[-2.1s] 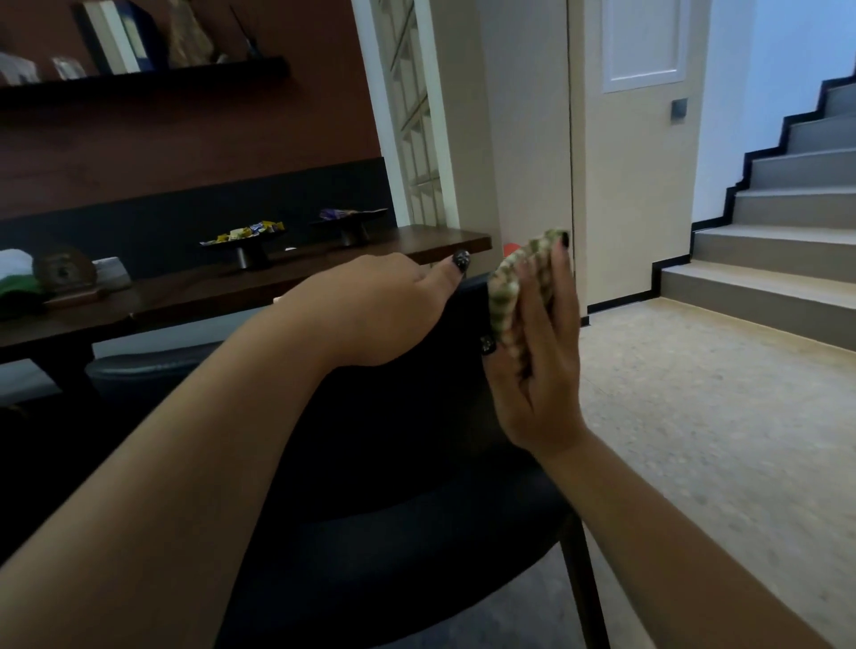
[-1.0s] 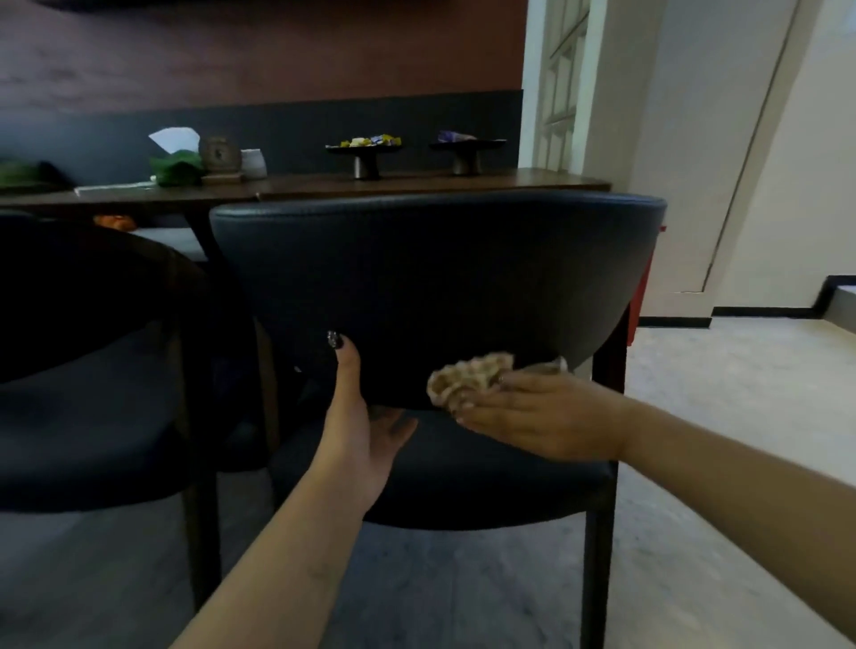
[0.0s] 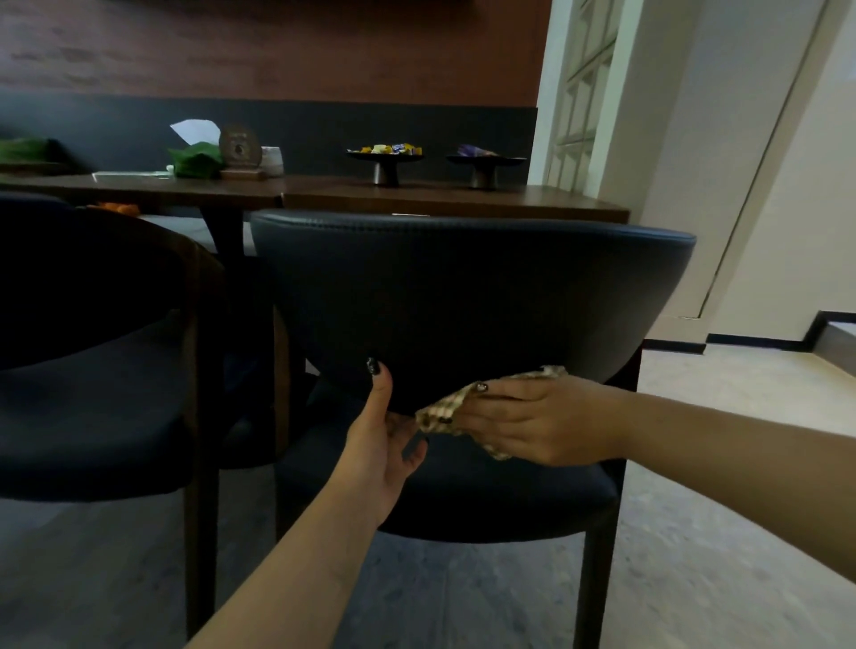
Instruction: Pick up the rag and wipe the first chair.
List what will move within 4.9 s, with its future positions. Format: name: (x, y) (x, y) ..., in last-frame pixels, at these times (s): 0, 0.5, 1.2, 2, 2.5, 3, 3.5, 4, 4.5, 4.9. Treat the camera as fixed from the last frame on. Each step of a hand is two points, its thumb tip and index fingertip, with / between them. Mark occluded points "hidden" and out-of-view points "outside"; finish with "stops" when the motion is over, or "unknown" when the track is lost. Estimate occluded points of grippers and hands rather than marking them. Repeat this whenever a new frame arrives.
green and beige checkered rag: (475, 405) (404, 233) (380, 236) (393, 380) (331, 242) (281, 238) (275, 279) (323, 367) (315, 354) (246, 200)
left hand: (388, 366)/(426, 376) (366, 387)/(407, 385) (378, 408)/(396, 390) (359, 398)/(369, 382) (357, 397)/(366, 385) (347, 394)/(365, 375) (338, 382)/(347, 361) (324, 376)/(340, 358) (324, 383)/(341, 360) (327, 385)/(336, 355)
right hand: (501, 420)/(471, 412) (425, 276)/(397, 257) (417, 256)/(390, 230) (416, 416)/(384, 393) (344, 295)/(325, 277) (298, 264)/(297, 252) (286, 313)/(292, 307) (332, 401)/(340, 392) (326, 396)/(316, 376) (251, 230)/(261, 208)

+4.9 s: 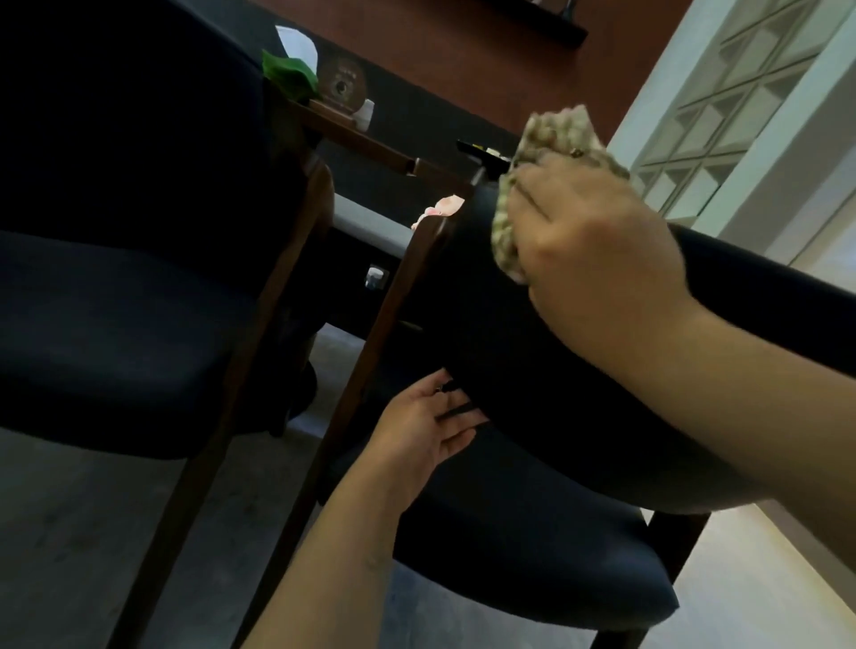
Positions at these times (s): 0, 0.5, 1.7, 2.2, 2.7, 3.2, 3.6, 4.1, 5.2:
green and beige checkered rag: (548, 167) (470, 174) (416, 244) (442, 268) (458, 450) (388, 470) (405, 459) (461, 514) (588, 639)
left hand: (451, 399)/(466, 366) (457, 408)/(466, 366) (490, 419)/(486, 378) (471, 415)/(477, 380) (373, 479)/(360, 426) (348, 524)/(361, 451) (344, 530)/(356, 455) (377, 557)/(380, 467) (342, 547)/(336, 462)
right hand: (549, 207)/(540, 182) (453, 226)/(452, 227) (402, 290)/(394, 283) (434, 322)/(422, 299) (476, 470)/(454, 428) (389, 503)/(365, 453) (390, 479)/(393, 429) (461, 567)/(452, 514) (569, 648)/(562, 623)

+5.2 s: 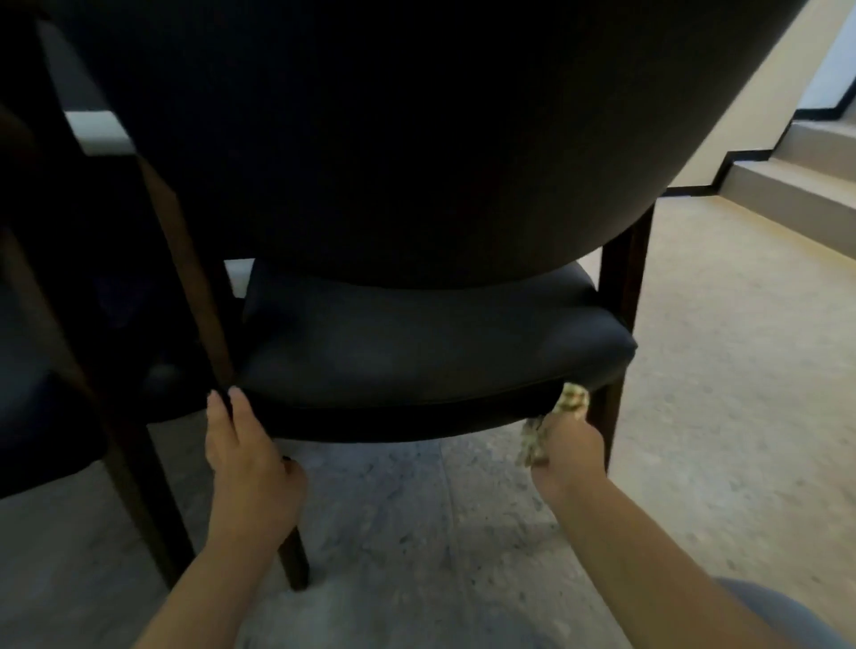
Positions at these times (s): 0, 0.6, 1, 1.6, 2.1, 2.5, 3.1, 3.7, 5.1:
green and beige checkered rag: (556, 418) (238, 368) (272, 420) (236, 394) (423, 421) (572, 386) (521, 415) (582, 319) (467, 341)
left hand: (285, 461)/(232, 395) (210, 509)/(172, 438) (229, 508)/(210, 437) (247, 498)/(229, 432) (308, 494)/(280, 390) (361, 478)/(354, 388) (356, 487)/(340, 399) (344, 481)/(341, 394) (322, 481)/(286, 403)
right hand: (540, 433)/(531, 415) (235, 423)/(207, 402) (307, 455)/(305, 446) (248, 436)/(220, 423) (462, 449)/(449, 457) (610, 423)/(560, 396) (497, 435)/(534, 409) (570, 354)/(565, 316) (497, 382)/(459, 346)

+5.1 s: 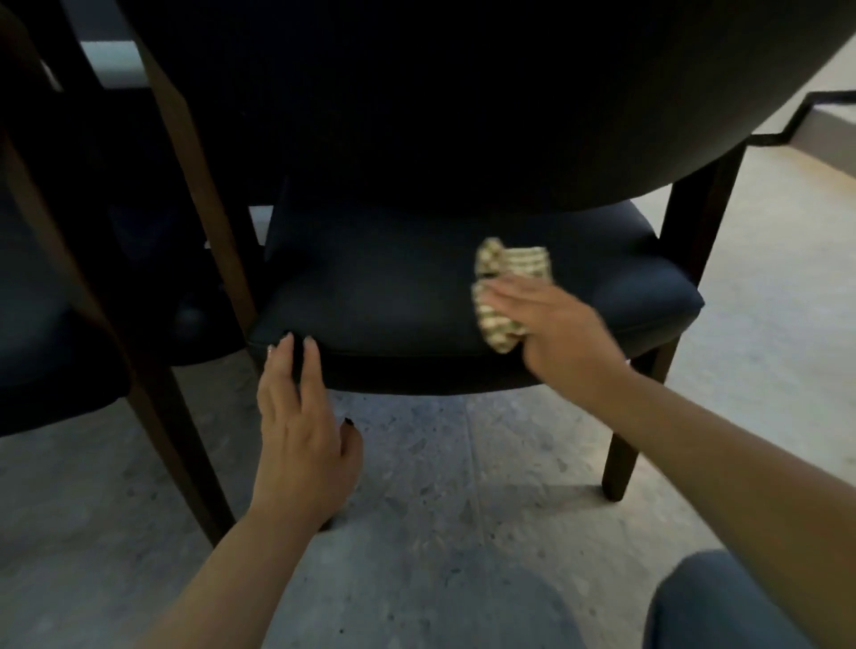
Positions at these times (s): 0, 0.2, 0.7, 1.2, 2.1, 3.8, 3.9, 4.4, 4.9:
green and beige checkered rag: (506, 289) (553, 275) (469, 307) (441, 296) (210, 225) (250, 253) (255, 277) (465, 291) (815, 282)
left hand: (344, 430)/(306, 348) (332, 437)/(304, 347) (352, 438)/(309, 350) (312, 430)/(260, 368) (304, 416)/(241, 350) (329, 424)/(265, 358) (334, 425)/(264, 362) (468, 378)/(420, 305) (669, 287)/(661, 220)
right hand: (537, 336)/(496, 294) (553, 314)/(541, 271) (513, 350)/(462, 304) (436, 357)/(421, 302) (222, 259)/(199, 220) (254, 274)/(241, 205) (264, 303)/(230, 241) (494, 339)/(465, 278) outside/(841, 258)

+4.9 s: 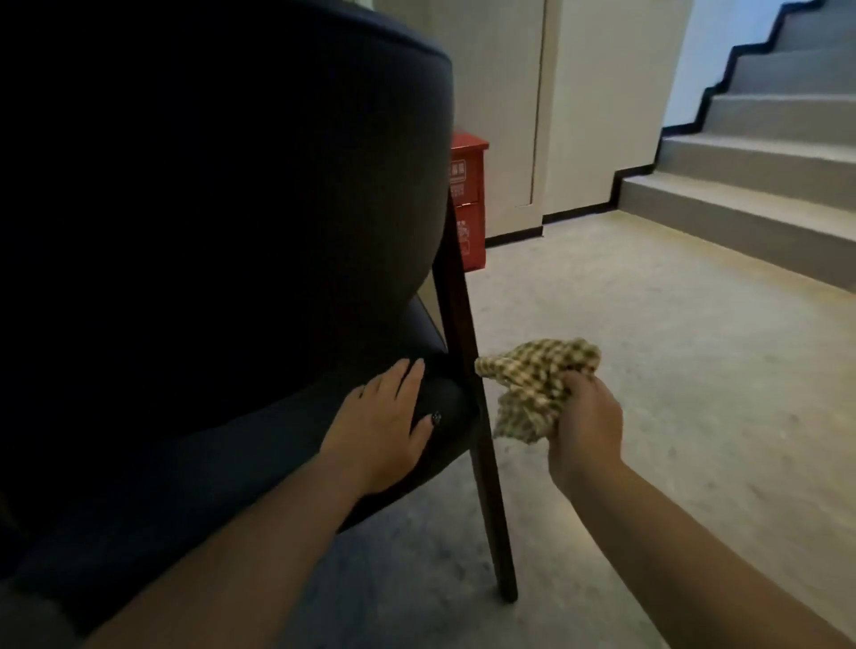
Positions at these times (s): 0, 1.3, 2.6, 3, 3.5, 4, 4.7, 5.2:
green and beige checkered rag: (538, 383) (481, 347) (449, 318) (492, 244) (465, 225) (496, 383) (436, 404) (476, 302)
left hand: (433, 410)/(419, 351) (413, 406)/(414, 377) (416, 396)/(418, 371) (418, 397)/(421, 372) (416, 397)/(419, 374) (415, 397)/(414, 372) (351, 440)/(334, 397) (278, 390)/(306, 327)
right hand: (565, 376)/(548, 360) (470, 359)/(452, 372) (451, 357)/(455, 349) (479, 281)/(474, 257) (460, 239)/(444, 258) (495, 392)/(477, 394) (414, 442)/(409, 412) (539, 230)/(471, 218)

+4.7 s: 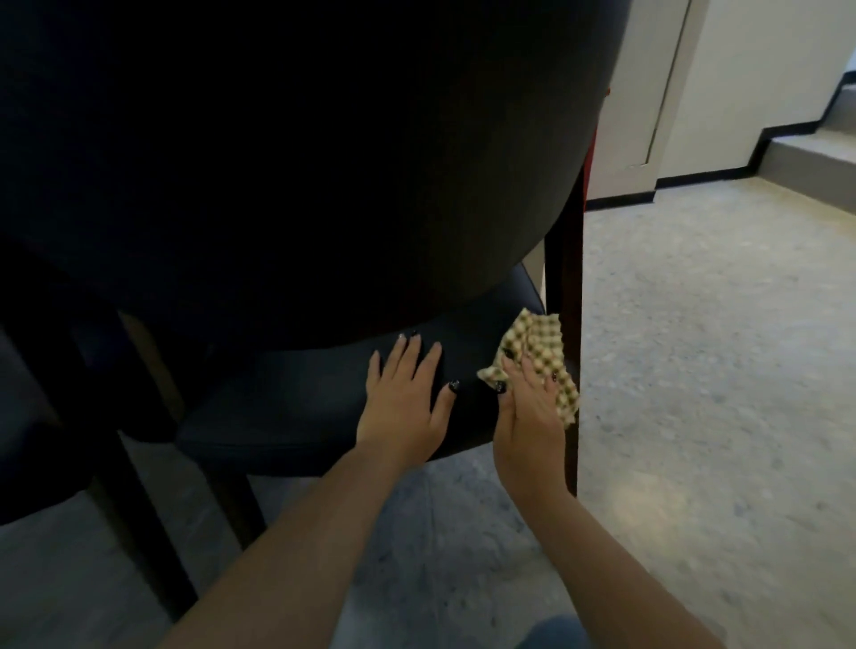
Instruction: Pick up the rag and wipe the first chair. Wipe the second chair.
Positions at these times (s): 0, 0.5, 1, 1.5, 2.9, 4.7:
green and beige checkered rag: (535, 361) (661, 248) outside (425, 45) hidden hidden
left hand: (448, 381)/(433, 339) (443, 312)/(468, 257) outside (375, 47)/(363, 64) unknown
right hand: (508, 393)/(506, 365) (752, 174)/(684, 152) outside outside/(419, 31) unknown

